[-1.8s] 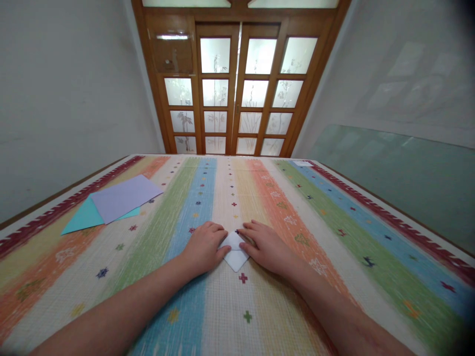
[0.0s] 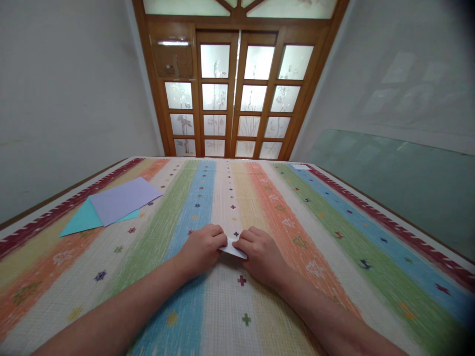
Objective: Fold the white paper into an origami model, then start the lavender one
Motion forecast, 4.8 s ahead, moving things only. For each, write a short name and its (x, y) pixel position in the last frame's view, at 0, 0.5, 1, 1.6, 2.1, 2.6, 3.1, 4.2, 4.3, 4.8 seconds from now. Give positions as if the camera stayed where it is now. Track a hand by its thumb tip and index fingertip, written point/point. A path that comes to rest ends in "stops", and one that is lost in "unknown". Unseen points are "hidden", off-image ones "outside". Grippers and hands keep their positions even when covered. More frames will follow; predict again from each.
folded white origami paper: (233, 249) (230, 249) (230, 245) (232, 250) (232, 246) (234, 245) (239, 258) (238, 255) (239, 253) (241, 249)
left hand: (217, 246)/(226, 248) (222, 262)/(222, 260) (224, 253)/(230, 254) (223, 258)/(235, 258) (230, 259)/(236, 259) (228, 254)/(236, 257) (232, 264)/(242, 265) (233, 262)/(237, 260) (234, 259)/(236, 261) (233, 249)/(232, 254)
right hand: (240, 250)/(236, 252) (237, 262)/(231, 260) (239, 257)/(238, 263) (240, 262)/(235, 261) (240, 258)/(235, 261) (246, 254)/(232, 244) (237, 239)/(235, 238) (240, 237)/(241, 241) (240, 237)/(239, 236) (242, 242)/(237, 243)

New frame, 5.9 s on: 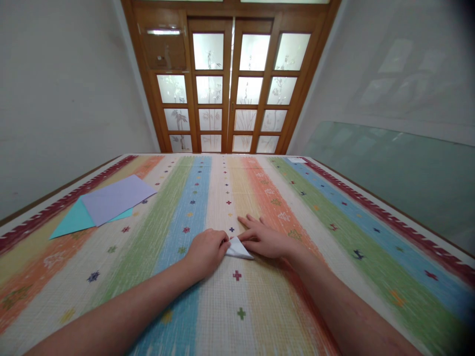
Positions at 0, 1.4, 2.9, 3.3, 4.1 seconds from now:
left hand: (229, 243)/(227, 246) (227, 241)/(226, 244) (233, 251)/(238, 248) (232, 251)/(240, 241) (224, 252)/(235, 240)
right hand: (244, 245)/(237, 245) (233, 241)/(232, 240) (240, 246)/(232, 224) (244, 255)/(236, 220) (248, 262)/(238, 224)

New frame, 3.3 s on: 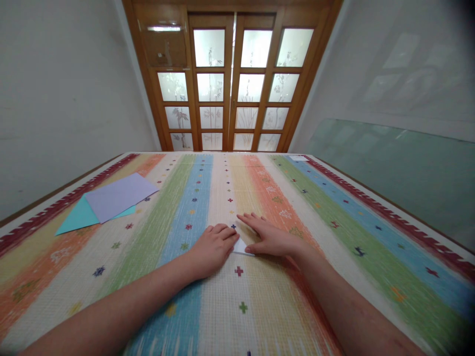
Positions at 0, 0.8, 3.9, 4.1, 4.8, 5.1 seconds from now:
folded white origami paper: (240, 246) (239, 247) (240, 246) (240, 247) (235, 233) (230, 227)
left hand: (234, 248)/(242, 238) (227, 248)/(237, 237) (234, 255)/(243, 253) (233, 252)/(241, 244) (231, 242)/(237, 230) (229, 236)/(235, 220)

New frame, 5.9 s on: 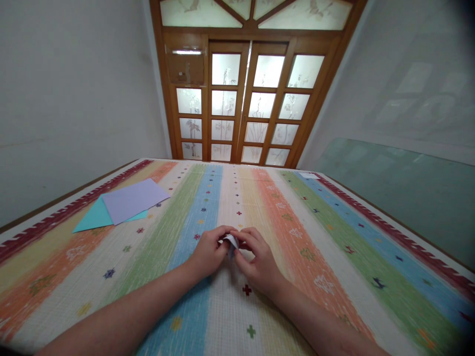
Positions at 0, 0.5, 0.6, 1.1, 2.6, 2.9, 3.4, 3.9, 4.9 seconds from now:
left hand: (227, 244)/(241, 234) (233, 245)/(239, 233) (233, 246)/(239, 233) (239, 245)/(241, 241) (238, 248)/(234, 261) (238, 249)/(226, 267) (234, 243)/(227, 258) (236, 245)/(237, 245) (239, 253)/(237, 250)
right hand: (239, 251)/(231, 234) (246, 244)/(237, 238) (247, 242)/(239, 238) (249, 242)/(241, 239) (238, 245)/(237, 250) (238, 245)/(235, 251) (237, 245)/(239, 255) (237, 249)/(239, 245) (240, 250)/(238, 248)

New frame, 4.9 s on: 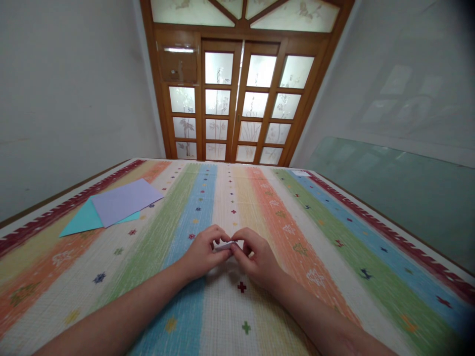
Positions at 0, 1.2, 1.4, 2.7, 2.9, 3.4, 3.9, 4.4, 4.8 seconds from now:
left hand: (233, 250)/(232, 247) (232, 249)/(230, 244) (230, 243)/(228, 239) (232, 256)/(223, 241) (228, 247)/(222, 242) (226, 250)/(230, 239) (228, 241)/(228, 230) (227, 241)/(225, 240) (226, 244)/(228, 242)
right hand: (234, 248)/(232, 245) (240, 246)/(237, 246) (241, 243)/(237, 242) (244, 231)/(239, 235) (241, 234)/(243, 240) (237, 240)/(243, 242) (234, 253)/(228, 252) (231, 249)/(225, 247) (233, 249)/(228, 244)

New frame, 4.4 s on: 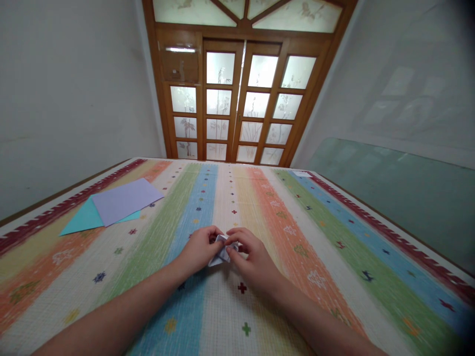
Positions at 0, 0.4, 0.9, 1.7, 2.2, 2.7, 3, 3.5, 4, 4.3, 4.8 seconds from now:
folded white origami paper: (222, 250) (226, 251) (231, 245) (231, 238) (227, 235) (226, 233) (226, 233) (225, 233) (230, 234) (231, 234) (233, 231)
left hand: (228, 241)/(226, 240) (226, 245)/(228, 243) (232, 261)/(229, 241) (227, 238)/(223, 227) (231, 243)/(227, 232) (227, 238)/(227, 232) (224, 233)/(227, 233) (221, 227)/(226, 229) (231, 240)/(228, 232) (231, 239)/(232, 235) (225, 229)/(228, 234)
right hand: (231, 250)/(226, 248) (233, 249)/(228, 244) (235, 240)/(242, 237) (236, 243)/(249, 239) (234, 244)/(236, 234) (238, 239)/(238, 240) (237, 241)/(237, 244) (238, 236)/(235, 241) (233, 243)/(242, 224) (234, 240)/(241, 228) (237, 237)/(235, 233)

